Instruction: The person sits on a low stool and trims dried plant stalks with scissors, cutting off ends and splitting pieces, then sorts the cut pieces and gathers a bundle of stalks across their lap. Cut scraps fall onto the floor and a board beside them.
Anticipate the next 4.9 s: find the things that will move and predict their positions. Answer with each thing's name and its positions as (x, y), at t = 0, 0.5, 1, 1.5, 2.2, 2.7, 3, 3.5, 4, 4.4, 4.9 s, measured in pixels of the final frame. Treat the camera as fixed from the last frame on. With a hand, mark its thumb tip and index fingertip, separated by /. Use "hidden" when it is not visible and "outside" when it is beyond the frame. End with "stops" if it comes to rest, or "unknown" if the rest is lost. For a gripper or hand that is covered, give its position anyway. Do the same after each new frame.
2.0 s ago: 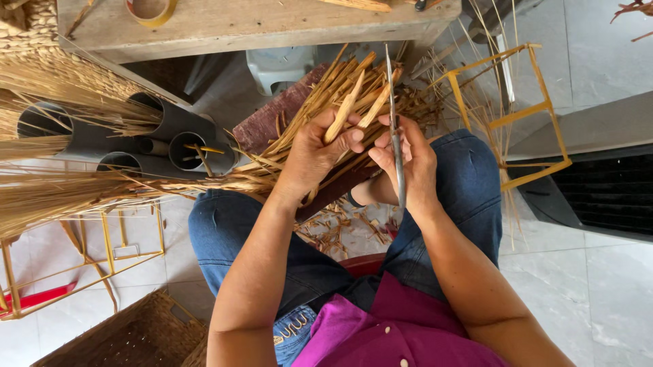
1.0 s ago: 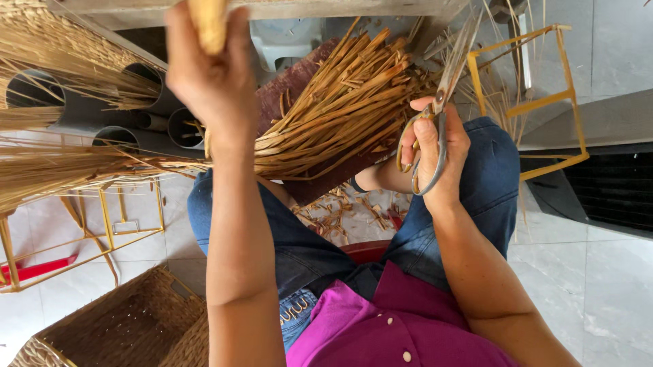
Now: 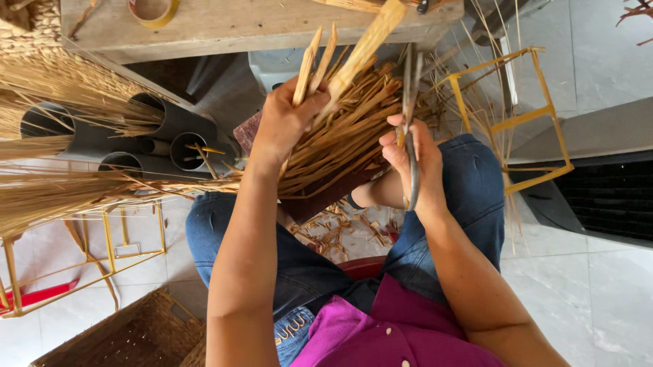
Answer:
large metal scissors: (408, 124) (412, 124) (430, 126) (438, 128) (438, 125) (460, 108) (455, 108) (442, 114) (420, 123) (423, 130) (437, 127)
bunch of dried stalks: (314, 87) (371, 107) (386, 97) (405, 103) (404, 99) (286, 40) (332, 70) (331, 66) (367, 99) (381, 102) (380, 103)
left hand: (325, 97)/(326, 93) (379, 115)/(365, 92) (402, 111)/(404, 102) (420, 119)/(417, 113) (419, 119)/(422, 109) (311, 34)/(292, 34) (337, 74)/(325, 72) (345, 75)/(330, 71) (384, 113)/(386, 109) (398, 117)/(401, 116) (400, 116)/(397, 107)
right hand: (387, 146)/(393, 120) (386, 141)/(398, 115) (400, 148)/(423, 105) (409, 147)/(431, 110) (412, 141)/(429, 120) (442, 122)/(436, 114) (439, 123)/(431, 115) (422, 129)/(418, 116) (390, 143)/(409, 107) (396, 146)/(420, 112) (408, 147)/(424, 112)

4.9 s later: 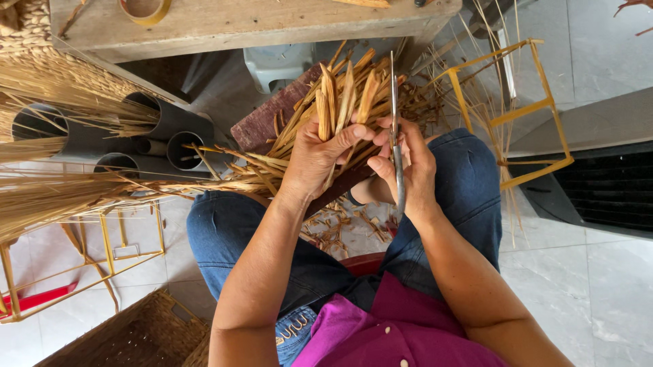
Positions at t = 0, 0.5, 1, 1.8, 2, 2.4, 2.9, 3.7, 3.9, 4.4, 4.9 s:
large metal scissors: (395, 138) (393, 141) (398, 135) (427, 127) (431, 125) (430, 136) (402, 133) (396, 144) (397, 146) (422, 134) (429, 139)
bunch of dried stalks: (338, 114) (348, 116) (355, 121) (211, 83) (275, 60) (311, 101) (289, 79) (350, 139) (352, 139) (274, 117) (301, 77)
left hand: (358, 127)/(355, 118) (367, 129)/(360, 117) (375, 133)/(370, 125) (256, 61)/(234, 53) (300, 46)/(278, 50) (320, 106)/(306, 92) (304, 85)/(291, 83) (363, 151)/(356, 140) (368, 153)/(360, 142) (304, 106)/(295, 92) (311, 79)/(298, 73)
right hand: (366, 159)/(382, 123) (365, 157)/(382, 126) (370, 152)/(393, 120) (406, 137)/(406, 127) (408, 141)/(407, 129) (410, 151)/(406, 137) (379, 156)/(385, 133) (369, 166)/(383, 131) (369, 161)/(384, 138) (400, 145)/(399, 136) (411, 153)/(404, 141)

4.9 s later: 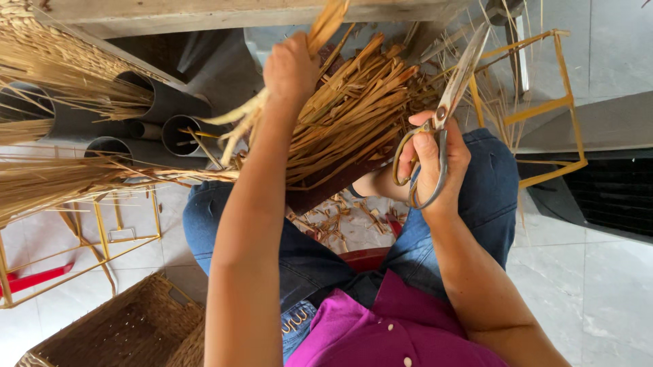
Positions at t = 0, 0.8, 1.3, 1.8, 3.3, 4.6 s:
large metal scissors: (441, 118) (405, 117) (398, 128) (401, 131) (454, 119) (403, 122)
bunch of dried stalks: (306, 49) (273, 53) (324, 115) (338, 119) (319, 93) (351, 106)
left hand: (317, 52)/(304, 45) (292, 61)/(277, 47) (341, 129)/(331, 109) (353, 135)/(343, 126) (323, 98)/(316, 90) (367, 121)/(357, 108)
right hand: (420, 133)/(414, 120) (384, 136)/(386, 119) (370, 149)/(384, 111) (372, 150)/(384, 120) (432, 131)/(427, 121) (373, 136)/(389, 109)

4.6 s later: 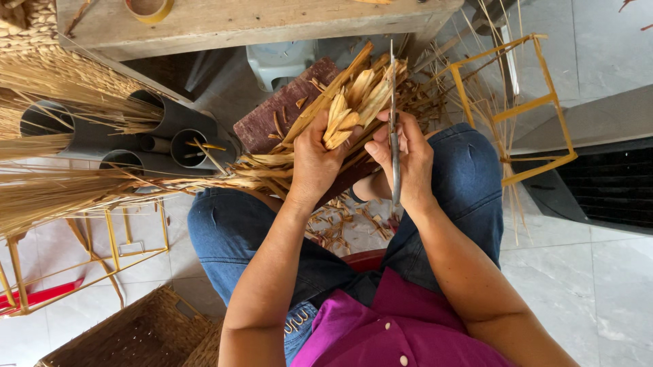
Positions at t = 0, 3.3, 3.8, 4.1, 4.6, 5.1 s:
large metal scissors: (394, 129) (298, 181) (382, 119) (413, 98) (396, 102) (376, 120)
bunch of dried stalks: (345, 117) outside outside stops
bunch of dried stalks: hidden hidden hidden (327, 91) (339, 57) (346, 80)
left hand: (359, 129)/(350, 118) outside (307, 95)/(304, 91) (326, 108)/(318, 96) (326, 74)/(333, 71) (350, 89)/(352, 72)
right hand: (366, 143)/(380, 117) (311, 202)/(300, 171) (379, 147)/(390, 105) (405, 125)/(417, 92) (378, 131)/(397, 88) (358, 155)/(380, 103)

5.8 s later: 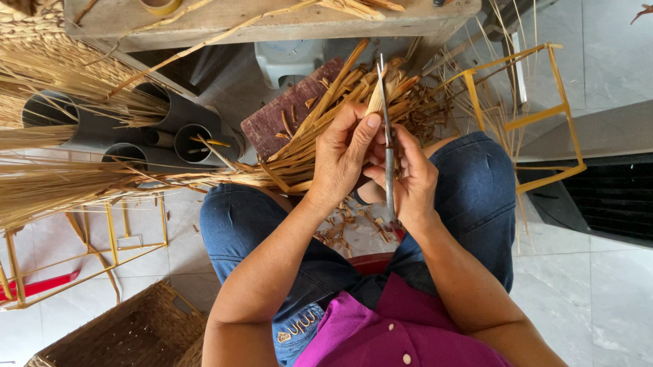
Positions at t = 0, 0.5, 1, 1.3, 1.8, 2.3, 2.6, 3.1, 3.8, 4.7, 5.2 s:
large metal scissors: (388, 140) (390, 141) (442, 123) (434, 123) (415, 121) (418, 119) (395, 138) (395, 139) (422, 131) (446, 129) (417, 127)
bunch of dried stalks: (371, 110) (372, 108) (324, 78) (322, 95) (321, 86) (342, 123) (350, 119) (358, 123) (320, 105) (320, 91) (328, 121)
left hand: (373, 120)/(378, 124) (371, 117)/(378, 124) (338, 75)/(329, 75) (327, 101)/(317, 97) (332, 97)/(320, 78) (346, 138)/(339, 116) (363, 122)/(370, 111) (373, 129)/(372, 124) (333, 101)/(333, 95) (337, 98)/(323, 84) (332, 140)/(328, 126)
right hand: (366, 169)/(391, 125) (367, 167)/(389, 127) (420, 146)/(426, 122) (414, 145)/(419, 121) (393, 140)/(406, 112) (388, 144)/(409, 109) (369, 163)/(390, 121) (367, 163)/(390, 120) (397, 147)/(404, 127) (421, 148)/(424, 126) (392, 146)/(402, 118)

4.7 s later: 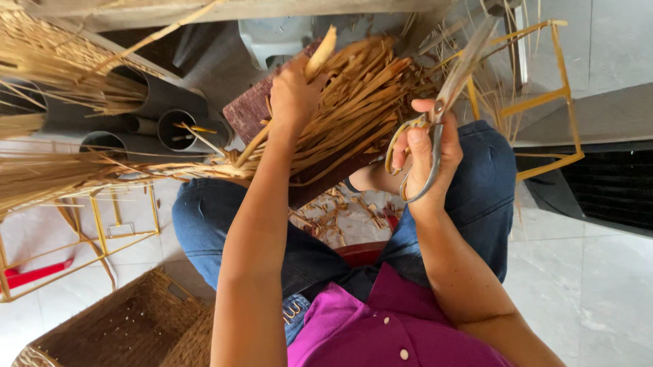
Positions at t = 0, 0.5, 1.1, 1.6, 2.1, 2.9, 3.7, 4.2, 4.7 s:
large metal scissors: (439, 110) (409, 108) (387, 126) (392, 125) (393, 126) (450, 106) (429, 104) (395, 111) (391, 119)
bunch of dried stalks: (309, 69) (314, 101) (347, 96) (345, 95) (350, 97) hidden (295, 51) (318, 95) (330, 101)
left hand: (327, 77)/(312, 62) (319, 122)/(315, 108) (368, 114)/(367, 99) (365, 107)/(356, 92) (366, 107)/(372, 102) (165, 24)/(162, 49) (309, 57)/(295, 56) (341, 108)/(338, 90) (355, 104)/(342, 94)
right hand: (412, 131)/(416, 107) (383, 128)/(394, 98) (357, 146)/(381, 104) (361, 146)/(377, 109) (363, 147)/(380, 111) (427, 124)/(429, 99) (402, 124)/(407, 101) (366, 134)/(379, 100) (362, 141)/(375, 107)

